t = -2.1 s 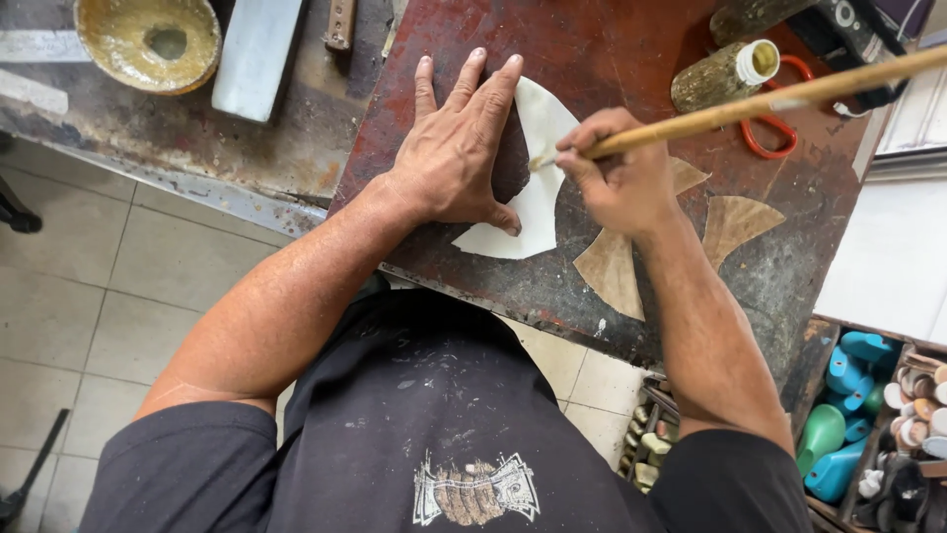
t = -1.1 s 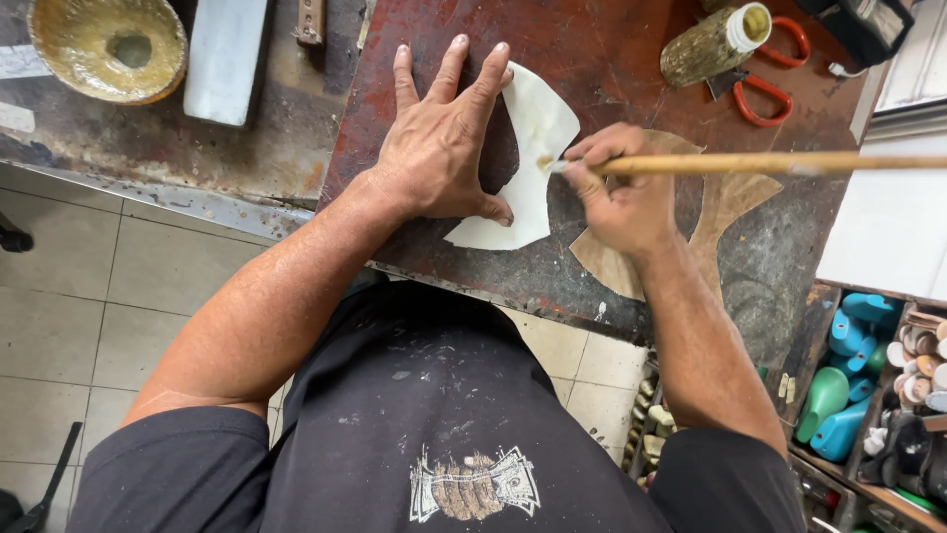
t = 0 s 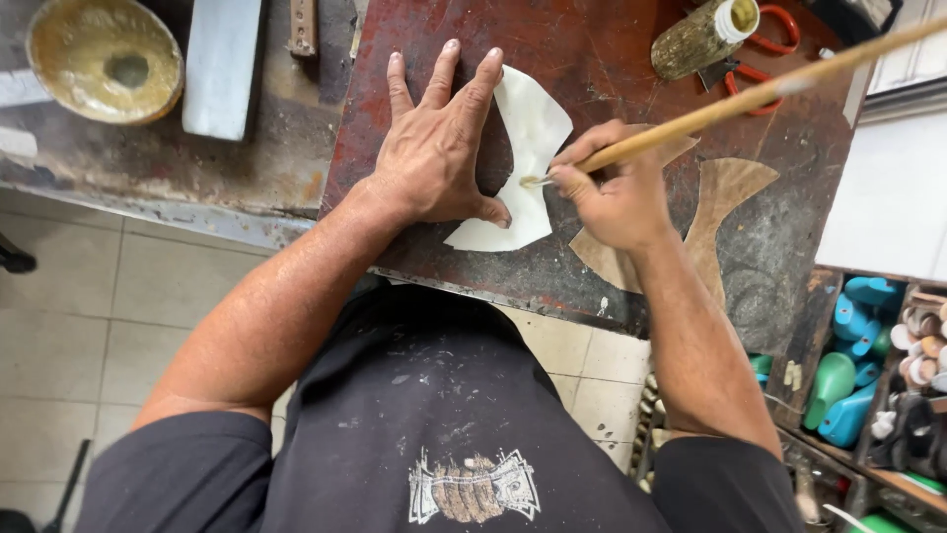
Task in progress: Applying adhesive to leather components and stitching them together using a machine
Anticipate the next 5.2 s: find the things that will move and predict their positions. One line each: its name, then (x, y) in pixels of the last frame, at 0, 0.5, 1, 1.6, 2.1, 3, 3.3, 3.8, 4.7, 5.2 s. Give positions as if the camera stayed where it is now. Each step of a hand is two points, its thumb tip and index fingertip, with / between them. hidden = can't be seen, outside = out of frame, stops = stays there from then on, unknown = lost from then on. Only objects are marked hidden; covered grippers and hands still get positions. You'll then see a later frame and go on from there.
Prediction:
long wooden glue brush: (732, 105) (772, 78) (777, 88) outside (745, 75) outside outside (745, 168) (687, 178) (718, 178)
left hand: (507, 228)/(494, 52) (504, 232)/(496, 51) (506, 230)/(491, 48) (510, 224)/(474, 58) (509, 222)/(483, 54) (503, 227)/(477, 63) (501, 226)/(480, 66) (508, 225)/(488, 78) (457, 244)/(465, 151) (457, 247)/(463, 147)
right hand: (561, 153)/(575, 149) (594, 100)/(608, 106) (570, 105)/(587, 103) (509, 54)/(529, 48) (611, 75)/(629, 82) outside outside (634, 176)/(640, 169) (547, 184)/(558, 185) (570, 161)/(584, 165)

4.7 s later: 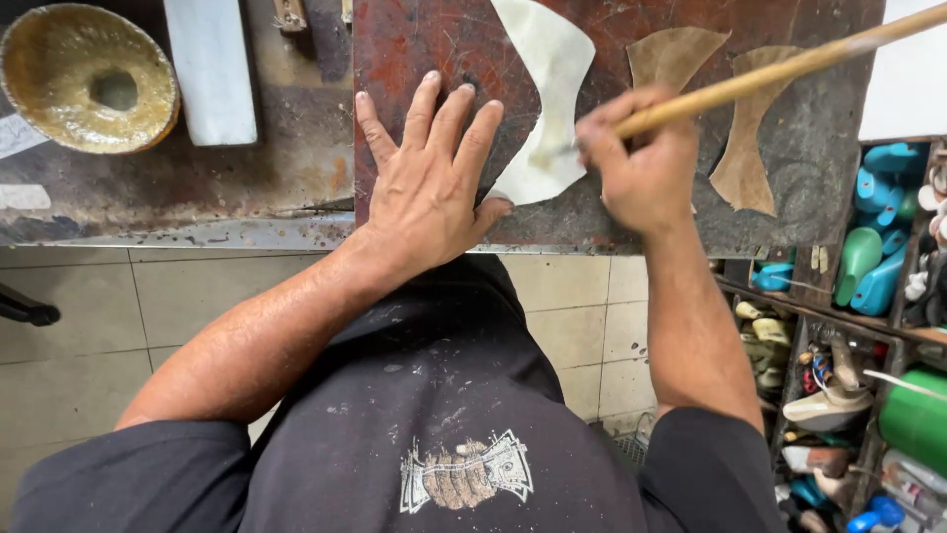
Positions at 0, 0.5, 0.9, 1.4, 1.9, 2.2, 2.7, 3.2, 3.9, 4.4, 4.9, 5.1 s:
long wooden glue brush: (747, 83) (779, 75) (774, 111) (766, 80) (718, 195) (708, 212) (715, 113) (745, 154) (755, 203) (763, 248) (763, 205) (768, 207)
left hand: (500, 209)/(491, 109) (500, 212)/(489, 105) (500, 210)/(481, 98) (499, 210)/(477, 96) (449, 198)/(476, 128) (451, 193)/(474, 127) (476, 202)/(477, 117) (475, 204)/(480, 116) (474, 206)/(481, 125) (468, 206)/(478, 122) stops
right hand: (586, 124)/(602, 123) (606, 94)/(624, 95) (623, 160)/(640, 160) (599, 105)/(613, 112) (534, 187)/(551, 192) (527, 226)/(544, 228) (612, 166)/(621, 167) (593, 189)/(607, 196) (607, 179)/(632, 193) (604, 168)/(618, 181) (603, 143)/(617, 152) (586, 149)/(595, 157)

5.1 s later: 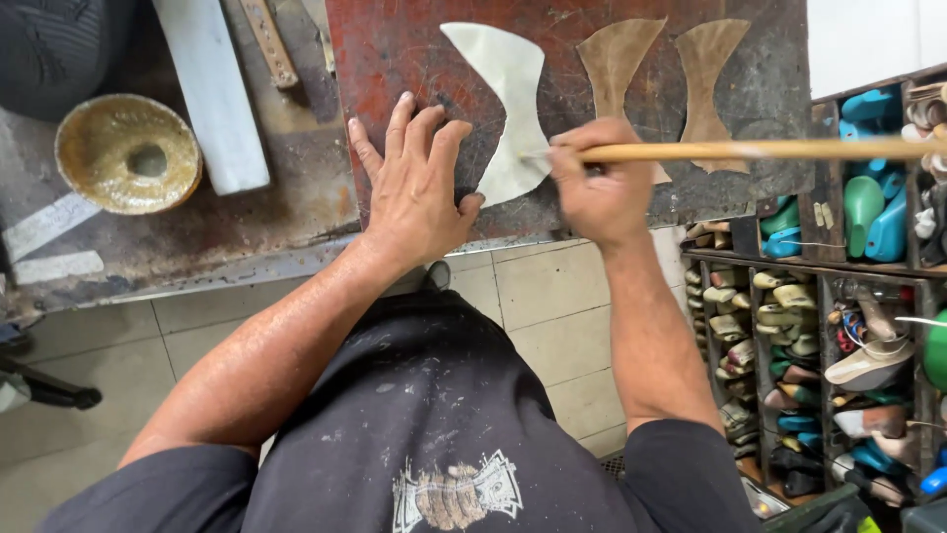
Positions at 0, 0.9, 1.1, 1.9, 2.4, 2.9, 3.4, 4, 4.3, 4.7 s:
long wooden glue brush: (732, 150) (699, 22) (709, 58) (641, 292) (605, 352) (711, 192) (740, 163) outside (599, 2) (628, 21)
left hand: (466, 203)/(465, 130) (471, 206)/(464, 126) (471, 203)/(461, 124) (462, 198)/(460, 129) (430, 195)/(457, 135) (471, 209)/(461, 131) (471, 207)/(476, 114) (472, 207)/(466, 98) (473, 207)/(467, 100) (478, 203)/(476, 145)
right hand: (562, 134)/(572, 139) (524, 69)/(539, 70) (535, 51)/(547, 55) (500, 209)/(513, 213) (503, 230)/(513, 235) (570, 162)/(586, 170) (580, 139)/(595, 151) (550, 33)/(568, 37) outside/(563, 6) (607, 80)/(608, 33)

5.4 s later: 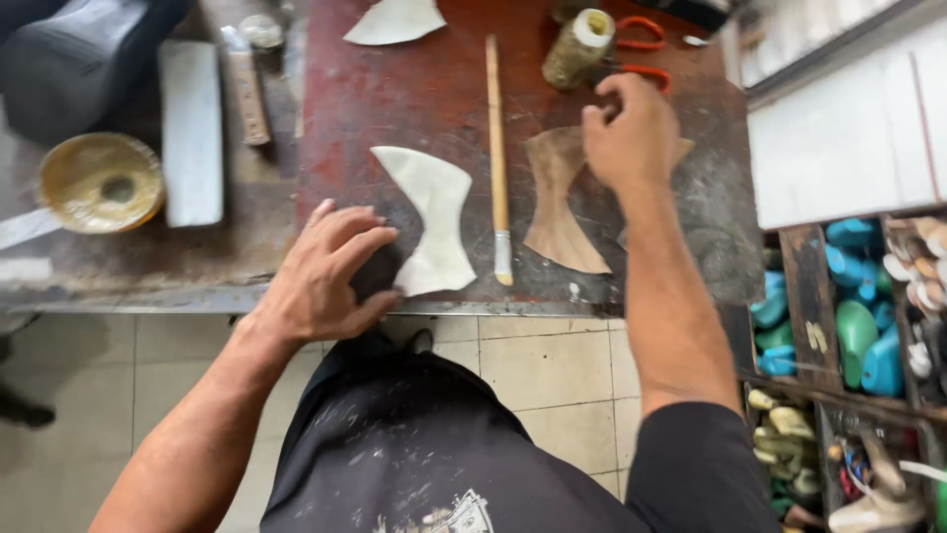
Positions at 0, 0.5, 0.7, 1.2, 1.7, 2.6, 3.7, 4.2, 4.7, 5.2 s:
white leather piece: (440, 222) (402, 238) (383, 258) (398, 244) (404, 231) stops
glue-crusted wide-mouth bottle: (577, 50) (577, 50) (577, 50) (577, 50) (577, 50) (577, 50) (508, 266) (477, 372) (462, 337) (508, 233)
round glue bottle cap: (262, 33) (262, 33) (262, 33) (265, 28) (267, 24) (607, 29) (561, 308) (573, 273) (583, 244) (592, 220)
left hand: (398, 300)/(394, 235) (371, 327)/(341, 241) (310, 304)/(296, 278) (220, 316)/(185, 278) (183, 319)/(154, 300) (429, 261)/(419, 237) (560, 380)/(544, 268) (488, 485)/(487, 414) (489, 352)/(475, 345) (553, 244)/(548, 209)
right hand: (582, 113)/(591, 96) (408, 227)/(405, 210) (415, 214)/(405, 221) (416, 204)/(399, 206) (301, 72)/(283, 47) (594, 47)/(598, 28) (584, 351)/(583, 322) (485, 479)/(480, 444) (479, 359)/(484, 332) (629, 224)/(606, 184)

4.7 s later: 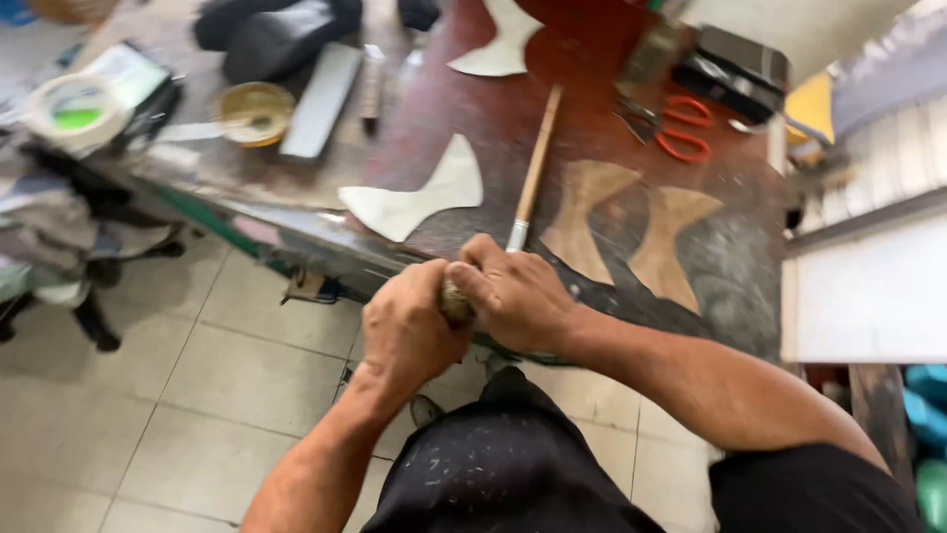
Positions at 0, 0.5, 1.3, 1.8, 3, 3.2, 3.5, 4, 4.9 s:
glue-crusted wide-mouth bottle: (454, 301) (538, 213) (436, 100) (439, 103) hidden hidden hidden hidden hidden
round glue bottle cap: (604, 189) (637, 175) (441, 79) (446, 80) hidden hidden hidden hidden hidden
black pouch with remote control: (728, 83) (728, 83) (732, 69) (739, 61) (750, 106) stops
brown leather piece: (576, 216) (576, 216) (576, 216) (576, 216) (576, 216) (576, 216) (580, 219) (623, 249) (316, 468)
left hand: (467, 291)/(456, 279) (550, 225)/(547, 185) (461, 121)/(421, 87) (461, 121)/(421, 87) unknown
right hand: (450, 266)/(466, 267) (605, 192)/(601, 176) (738, 99)/(742, 64) (757, 89)/(750, 57) (721, 189)/(712, 165) (687, 184)/(677, 166) (645, 178)/(642, 164) (659, 240)/(671, 259) (713, 213)/(708, 198)

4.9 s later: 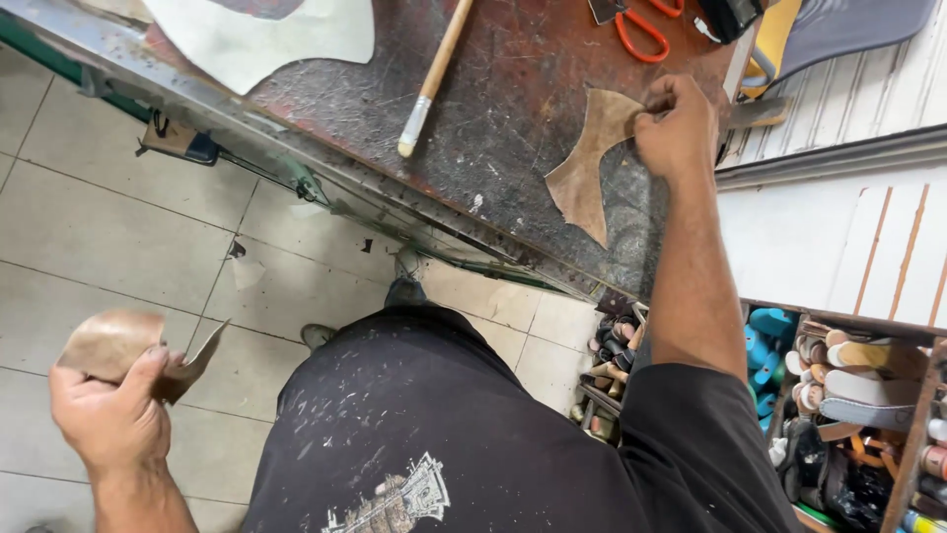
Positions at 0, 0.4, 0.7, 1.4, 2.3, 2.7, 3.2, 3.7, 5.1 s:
brown leather piece: (136, 352) (110, 408) (141, 378) (77, 418) outside outside outside outside hidden
brown leather piece: (590, 155) (585, 159) (593, 151) hidden outside outside outside outside hidden
left hand: (163, 341)/(138, 343) (134, 402)/(91, 413) (167, 382)/(128, 377) (103, 421)/(42, 419) outside outside outside outside unknown
right hand: (649, 122)/(648, 103) (602, 134)/(613, 136) (565, 182)/(550, 167) unknown

